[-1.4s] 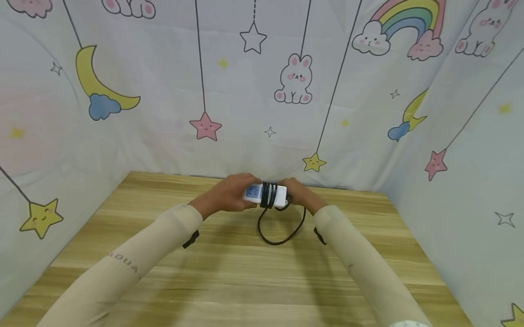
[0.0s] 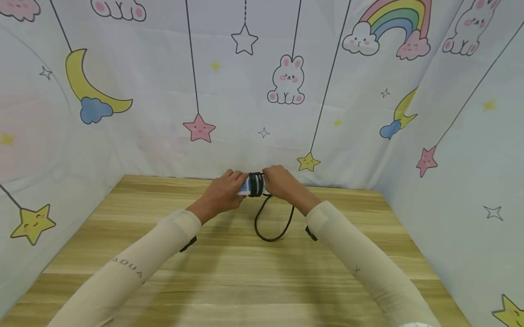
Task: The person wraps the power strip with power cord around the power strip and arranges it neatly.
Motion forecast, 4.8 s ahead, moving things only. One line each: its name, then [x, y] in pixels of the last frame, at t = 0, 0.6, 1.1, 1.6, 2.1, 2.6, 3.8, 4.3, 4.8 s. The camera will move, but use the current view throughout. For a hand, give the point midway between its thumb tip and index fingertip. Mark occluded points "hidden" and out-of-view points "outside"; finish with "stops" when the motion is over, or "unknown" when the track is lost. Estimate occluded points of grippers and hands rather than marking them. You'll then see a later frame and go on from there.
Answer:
white power strip with black cord: [255, 184] [251, 176] [246, 167] [249, 169] [251, 172] [252, 191] [255, 192] [254, 184] [251, 178]
left hand: [242, 185] [240, 178] [236, 173] [239, 175] [240, 176] [242, 192] [243, 191] [240, 185] [239, 181]
right hand: [260, 179] [259, 172] [259, 186] [264, 187] [261, 198] [272, 194] [263, 184] [258, 176] [262, 176]

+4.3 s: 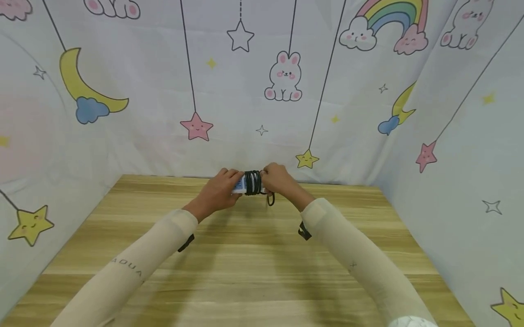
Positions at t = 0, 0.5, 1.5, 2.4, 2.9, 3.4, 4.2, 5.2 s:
white power strip with black cord: [252, 183] [249, 176] [248, 176] [249, 202] [255, 206] [261, 203] [243, 185] [253, 174]
left hand: [239, 183] [237, 179] [237, 180] [236, 200] [241, 204] [246, 201] [244, 186] [240, 180]
right hand: [257, 174] [260, 174] [257, 201] [260, 198] [256, 189] [251, 181] [244, 179] [248, 186]

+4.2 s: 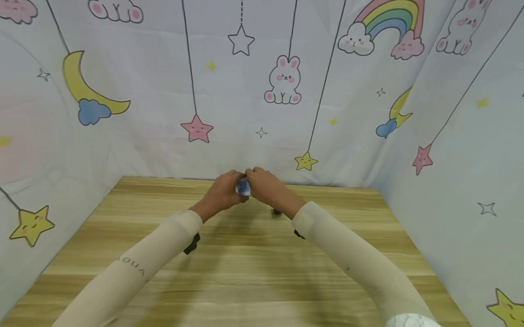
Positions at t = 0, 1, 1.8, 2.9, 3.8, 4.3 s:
white power strip with black cord: [243, 186] [253, 176] [253, 174] [251, 202] [256, 203] [256, 202]
left hand: [243, 188] [240, 181] [241, 179] [239, 203] [250, 202] [250, 201]
right hand: [244, 181] [247, 187] [256, 208] [263, 206] [261, 198] [262, 197]

